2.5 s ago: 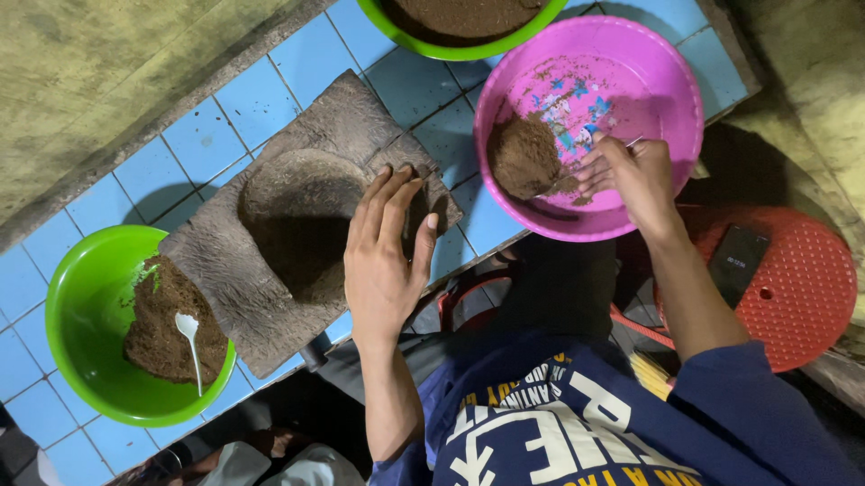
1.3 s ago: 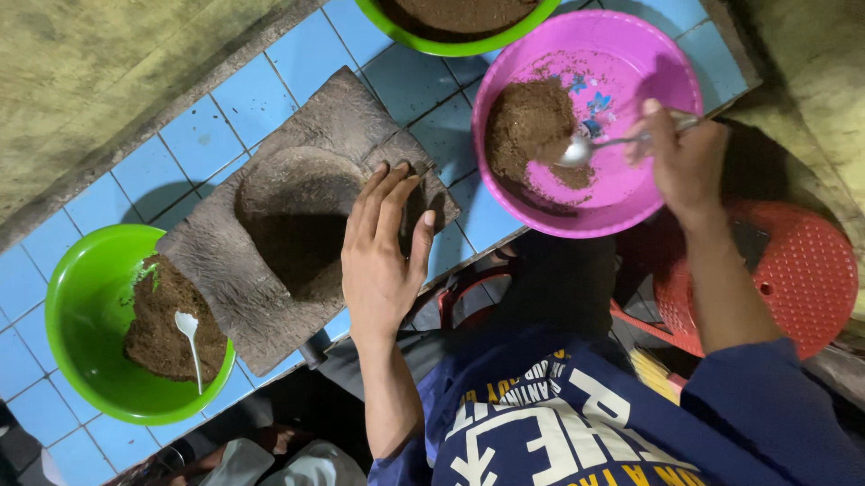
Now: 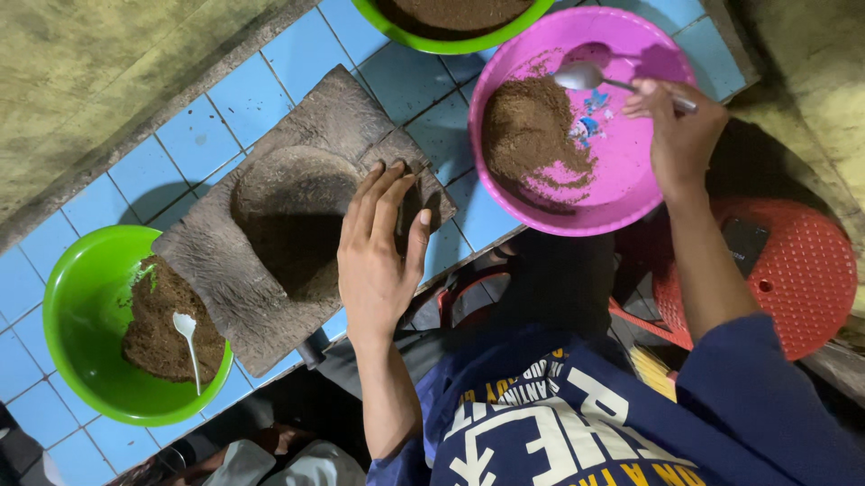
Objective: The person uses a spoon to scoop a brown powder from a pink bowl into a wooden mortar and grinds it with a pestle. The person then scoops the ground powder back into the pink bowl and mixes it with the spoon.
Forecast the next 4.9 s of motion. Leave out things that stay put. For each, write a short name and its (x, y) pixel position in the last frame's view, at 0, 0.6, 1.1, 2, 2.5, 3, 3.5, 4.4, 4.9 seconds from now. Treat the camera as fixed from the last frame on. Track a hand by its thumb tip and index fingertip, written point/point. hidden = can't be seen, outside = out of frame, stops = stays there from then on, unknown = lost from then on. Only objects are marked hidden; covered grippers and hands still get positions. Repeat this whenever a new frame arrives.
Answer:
metal spoon: (619, 85) (584, 123) (604, 65) (632, 90) (581, 144) (621, 186) (562, 175) (556, 191) (526, 163)
right hand: (647, 85)/(629, 88) (604, 107)/(594, 112) (623, 55)/(619, 56) (657, 81)/(643, 89) (596, 146)/(591, 144) (630, 159)/(633, 172) (579, 149)/(567, 171) (560, 211)/(553, 197) (531, 171)/(527, 162)

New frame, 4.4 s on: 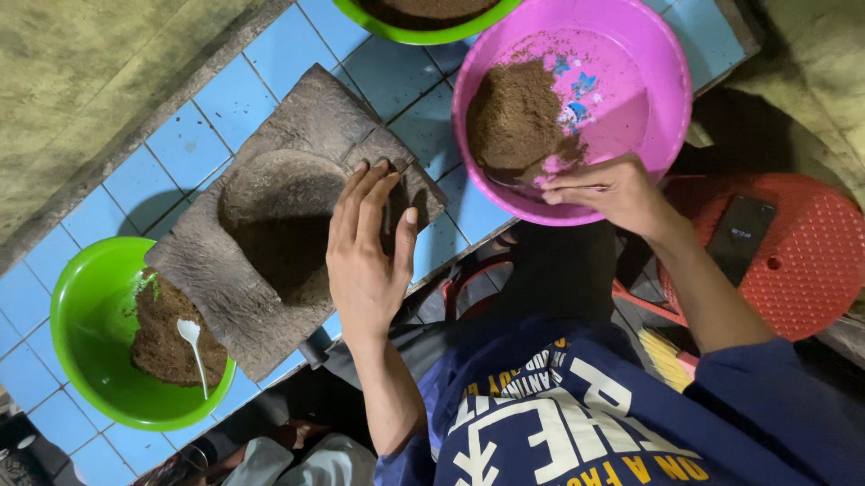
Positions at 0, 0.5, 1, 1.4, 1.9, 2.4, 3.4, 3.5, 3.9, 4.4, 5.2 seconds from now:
metal spoon: (547, 182) (516, 155) (559, 140) (547, 146) (585, 146) (591, 125) (565, 89) (565, 86) (598, 38) (560, 79) (605, 62)
right hand: (552, 203)/(545, 189) (522, 162)/(517, 154) (567, 140)/(558, 135) (554, 153)/(548, 144) (612, 138)/(597, 139) (604, 138)/(595, 124) (574, 90)/(573, 82) (578, 89)/(578, 82) (619, 33)/(610, 33) (577, 72)/(575, 70) (620, 65)/(613, 66)

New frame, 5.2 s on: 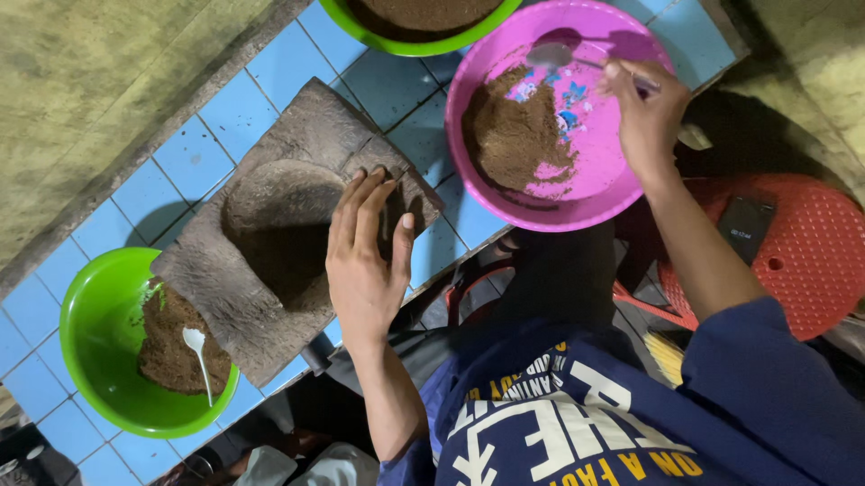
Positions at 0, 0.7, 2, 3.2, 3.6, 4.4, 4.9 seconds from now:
metal spoon: (595, 66) (617, 82) (565, 126) (593, 93) (574, 86) (593, 122) (549, 77)
right hand: (609, 69)/(602, 70) (641, 81)/(628, 92) (564, 86)/(567, 109) (589, 56)/(594, 85) (576, 62)/(567, 76) (602, 116)/(597, 121) (560, 85)/(556, 77)

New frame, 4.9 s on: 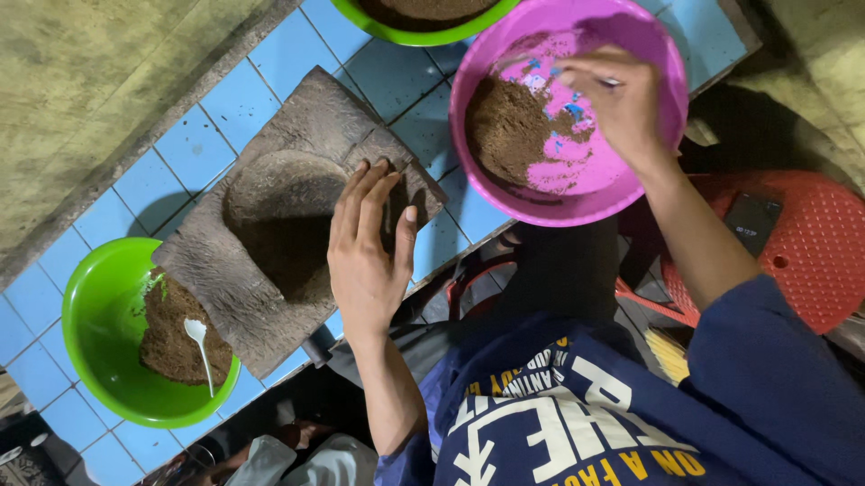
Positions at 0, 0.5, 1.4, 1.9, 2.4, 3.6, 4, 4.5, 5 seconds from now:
metal spoon: (554, 68) (547, 127) (545, 159) (537, 115) (543, 91) (636, 64) (587, 69) (556, 63) (558, 98)
right hand: (565, 76)/(561, 67) (562, 120)/(557, 125) (553, 149)/(548, 153) (551, 108)/(547, 113) (559, 87)/(556, 83) (656, 49)/(639, 56) (609, 55)/(595, 60) (577, 52)/(566, 56) (574, 85)/(564, 90)

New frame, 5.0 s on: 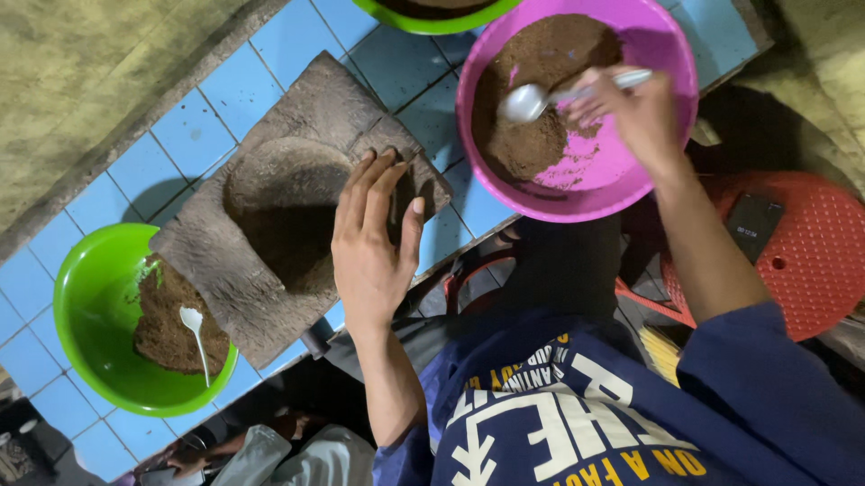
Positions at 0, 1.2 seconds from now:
metal spoon: (570, 93) (578, 125)
right hand: (588, 80)/(577, 85) (578, 101)/(577, 115)

